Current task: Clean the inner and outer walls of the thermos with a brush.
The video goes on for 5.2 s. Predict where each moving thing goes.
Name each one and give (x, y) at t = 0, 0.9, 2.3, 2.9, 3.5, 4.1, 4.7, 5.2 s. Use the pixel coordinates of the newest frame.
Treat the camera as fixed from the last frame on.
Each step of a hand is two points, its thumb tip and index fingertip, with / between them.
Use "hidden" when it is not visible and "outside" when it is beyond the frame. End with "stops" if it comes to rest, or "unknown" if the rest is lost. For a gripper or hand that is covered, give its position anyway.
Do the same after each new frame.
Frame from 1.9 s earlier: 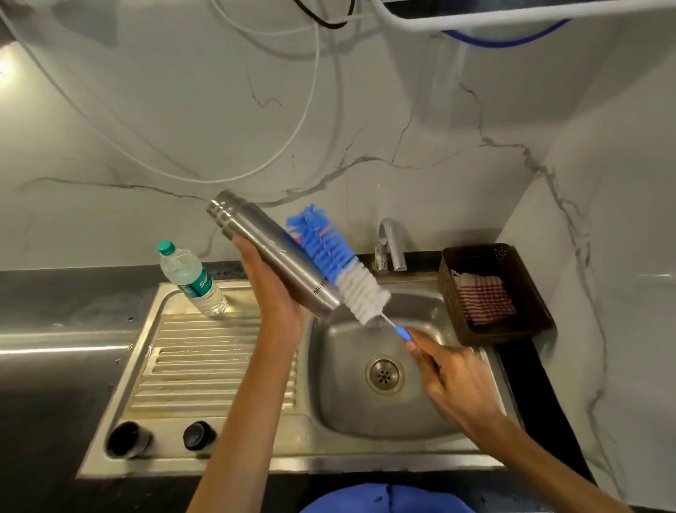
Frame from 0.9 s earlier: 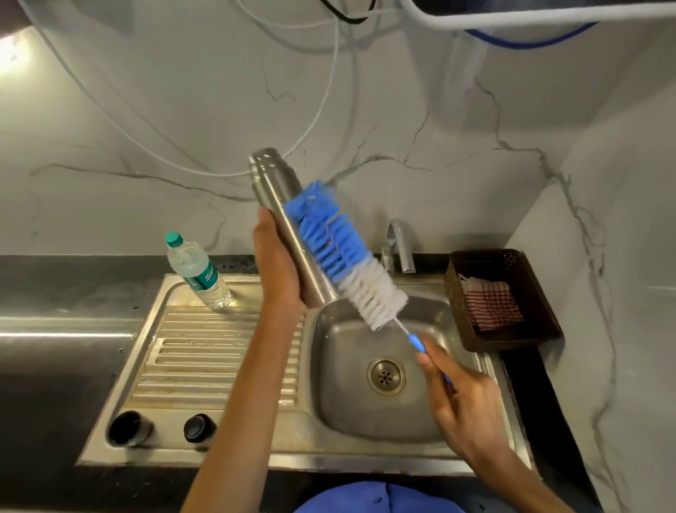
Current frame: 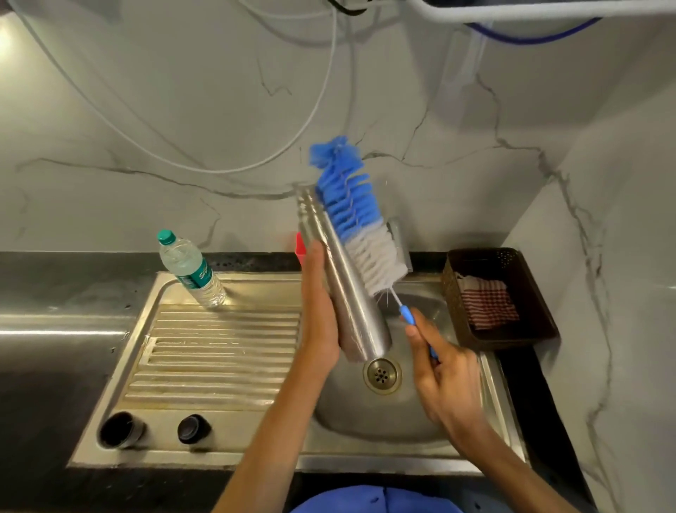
stainless steel thermos: (343, 275) (270, 232) (333, 287) (282, 255) (308, 268) (303, 272) (251, 264) (265, 271)
blue and white bottle brush: (370, 249) (359, 283) (373, 255) (370, 293) (352, 259) (358, 257) (353, 298) (335, 285)
left hand: (320, 242)/(336, 238) (241, 210)/(266, 210) (315, 246)/(336, 258) (253, 235)/(302, 236) (260, 241)/(296, 223) (270, 235)/(293, 233) (200, 251)/(244, 229) (218, 250)/(249, 233)
right hand: (416, 328)/(412, 302) (415, 358)/(410, 327) (445, 297)/(438, 282) (439, 340)/(430, 324) (412, 327)/(405, 309) (421, 319)/(415, 303) (413, 356)/(404, 341) (395, 344)/(389, 327)

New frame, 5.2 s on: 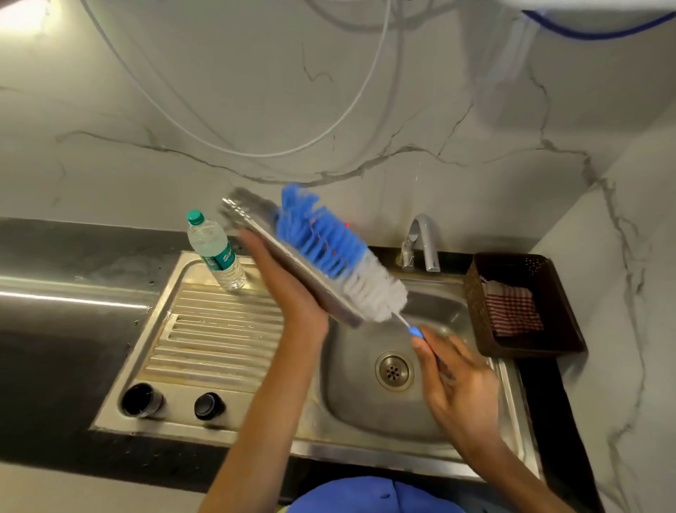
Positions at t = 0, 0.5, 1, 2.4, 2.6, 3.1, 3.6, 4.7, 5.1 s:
stainless steel thermos: (296, 259) (248, 275) (244, 294) (372, 245) (332, 216) (388, 259) (358, 241) (375, 262) (344, 229)
blue and white bottle brush: (364, 279) (375, 242) (341, 223) (413, 223) (425, 243) (423, 231) (412, 251) (415, 258) (425, 262)
left hand: (253, 234)/(282, 219) (240, 240)/(224, 243) (235, 261)/(221, 263) (333, 193)/(353, 193) (289, 185)/(318, 186) (355, 207)/(370, 214) (316, 205)/(350, 205) (363, 198)/(374, 207) (307, 183)/(339, 189)
right hand: (423, 344)/(417, 326) (432, 269)/(439, 266) (380, 227)/(383, 223) (465, 297)/(470, 272) (486, 310)/(490, 291) (465, 309)/(462, 287) (478, 314)/(464, 316) (460, 332)/(473, 346) (471, 334)/(477, 349)

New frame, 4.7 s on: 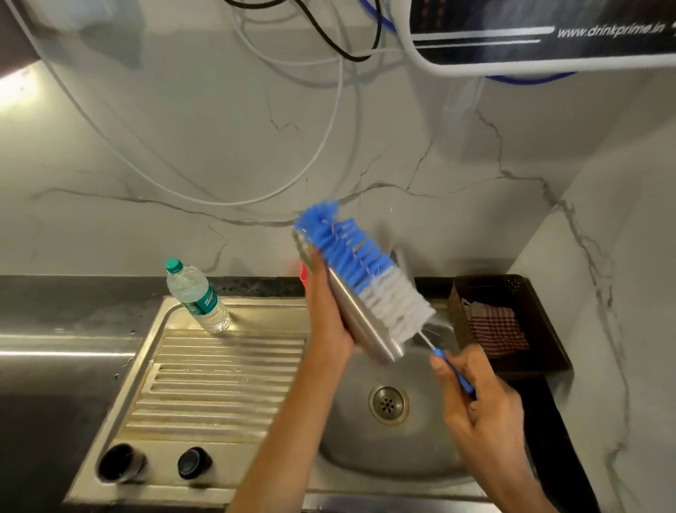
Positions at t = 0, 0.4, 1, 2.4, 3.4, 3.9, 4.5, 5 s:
stainless steel thermos: (350, 301) (317, 270) (363, 311) (331, 281) (357, 333) (324, 299) (366, 333) (331, 292)
blue and white bottle brush: (387, 295) (395, 299) (399, 288) (392, 330) (380, 304) (386, 317) (378, 294) (391, 323)
left hand: (330, 242)/(346, 246) (275, 231)/(310, 231) (332, 258)/(355, 262) (298, 244)/(352, 252) (312, 280)/(350, 283) (292, 266)/(323, 269) (349, 283)/(372, 283) (309, 256)/(337, 262)
right hand: (436, 367)/(449, 382) (445, 370)/(454, 384) (439, 357)/(451, 358) (436, 381)/(432, 394) (424, 367)/(416, 358) (449, 389)/(428, 349) (435, 381)/(417, 339) (462, 402)/(434, 361)

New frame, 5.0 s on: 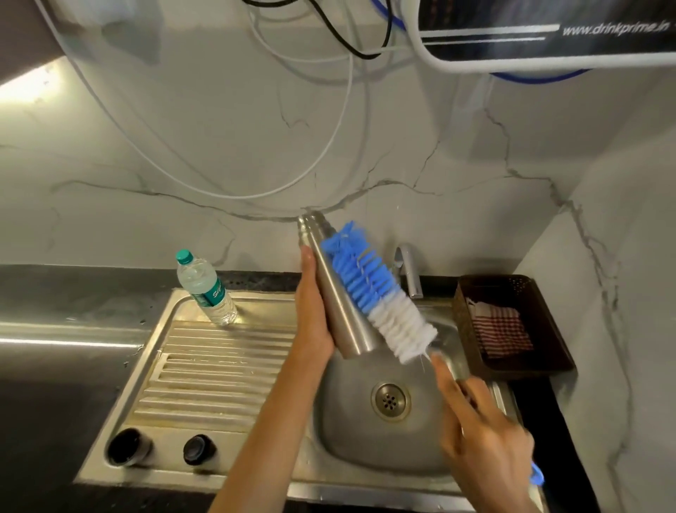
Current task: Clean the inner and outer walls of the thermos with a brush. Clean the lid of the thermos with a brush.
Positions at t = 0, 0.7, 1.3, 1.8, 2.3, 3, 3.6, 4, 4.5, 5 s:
stainless steel thermos: (337, 286) (358, 306) (253, 305) (147, 377) (118, 439) (136, 437) stops
blue and white bottle brush: (395, 316) (382, 304) (361, 329) (305, 340) (246, 344) (208, 355) (222, 360) (244, 352) (319, 325) (348, 258)
black thermos stopper lid: (199, 450) (199, 450) (199, 450) (199, 450) (199, 450) (199, 450) (199, 450) (199, 450) (230, 437) (285, 325)
steel thermos cup cap with black interior: (129, 447) (129, 447) (129, 447) (129, 447) (126, 448) (123, 448) (114, 436) (114, 436) hidden hidden
left hand: (316, 249)/(343, 257) (328, 259)/(370, 268) (242, 281)/(262, 277) (160, 381)/(136, 360) (125, 451)/(105, 419) (113, 478)/(107, 428) (116, 462)/(91, 439) (183, 489)/(197, 430) (232, 445)/(221, 423) (298, 337)/(280, 317)
right hand: (463, 394)/(436, 354) (434, 388)/(416, 349) (407, 401)/(394, 363) (348, 390)/(340, 366) (280, 392)/(279, 372) (232, 412)/(235, 394) (246, 418)/(249, 394) (274, 401)/(275, 383) (354, 369)/(352, 355) (380, 264)/(384, 262)

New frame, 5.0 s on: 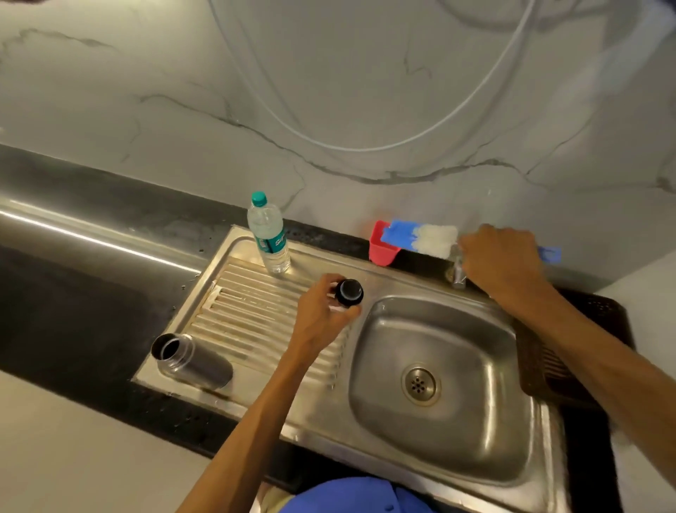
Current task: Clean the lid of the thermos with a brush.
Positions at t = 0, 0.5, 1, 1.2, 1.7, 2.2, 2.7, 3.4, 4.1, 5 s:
blue and white bottle brush: (433, 240) (426, 219) (502, 237) (514, 263) (525, 292) (516, 304) (519, 296) (510, 307) (502, 286) (487, 281)
black thermos stopper lid: (348, 292) (355, 281) (377, 269) (397, 260) (429, 272) (405, 261) (450, 271) (456, 282) (488, 323) (452, 292)
left hand: (361, 308)/(345, 283) (368, 293)/(352, 274) (370, 262)/(381, 272) (393, 251)/(402, 263) (447, 289)/(427, 257) (425, 271)/(415, 263) (454, 285)/(445, 271) (478, 307)/(450, 282) (502, 349)/(483, 317) (457, 288)/(453, 287)
right hand: (471, 255)/(474, 253) (458, 217)/(460, 212) (565, 256)/(560, 250) (589, 289)/(573, 283) (589, 329)/(578, 327) (582, 356)/(574, 336) (575, 353)/(569, 337) (557, 367)/(546, 360) (563, 345)/(544, 333) (535, 345)/(525, 326)

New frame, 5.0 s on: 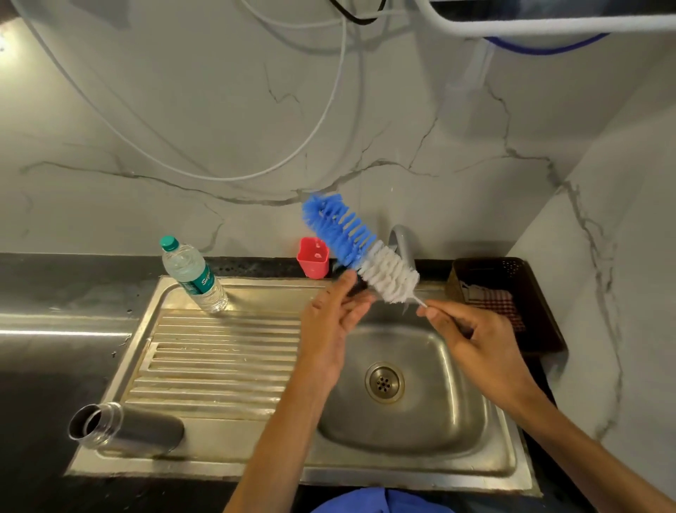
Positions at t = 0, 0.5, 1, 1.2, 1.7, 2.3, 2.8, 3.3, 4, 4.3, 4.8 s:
blue and white bottle brush: (380, 268) (387, 261) (383, 278) (383, 283) (395, 267) (391, 279) (375, 289) (389, 284) (378, 268) (373, 275) (363, 278)
black thermos stopper lid: (357, 286) (361, 276) (356, 278) (336, 285) (373, 284) (362, 281) (335, 268) (372, 295) (337, 270) (320, 269) (370, 333)
left hand: (356, 281)/(359, 281) (376, 287)/(362, 272) (369, 288)/(357, 283) (356, 284)/(347, 281) (382, 297)/(375, 279) (382, 295)/(359, 279) (340, 276)/(328, 261) (384, 311)/(357, 291) (353, 292)/(332, 281) (334, 281)/(311, 274) (373, 360)/(358, 327)
right hand: (430, 312)/(419, 299) (425, 310)/(415, 296) (421, 319)/(418, 304) (427, 328)/(421, 312) (435, 319)/(429, 300) (428, 329)/(424, 314) (416, 336)/(411, 322) (426, 330)/(421, 317) (421, 322)/(413, 304) (418, 330)/(412, 311) (407, 327)/(400, 311)

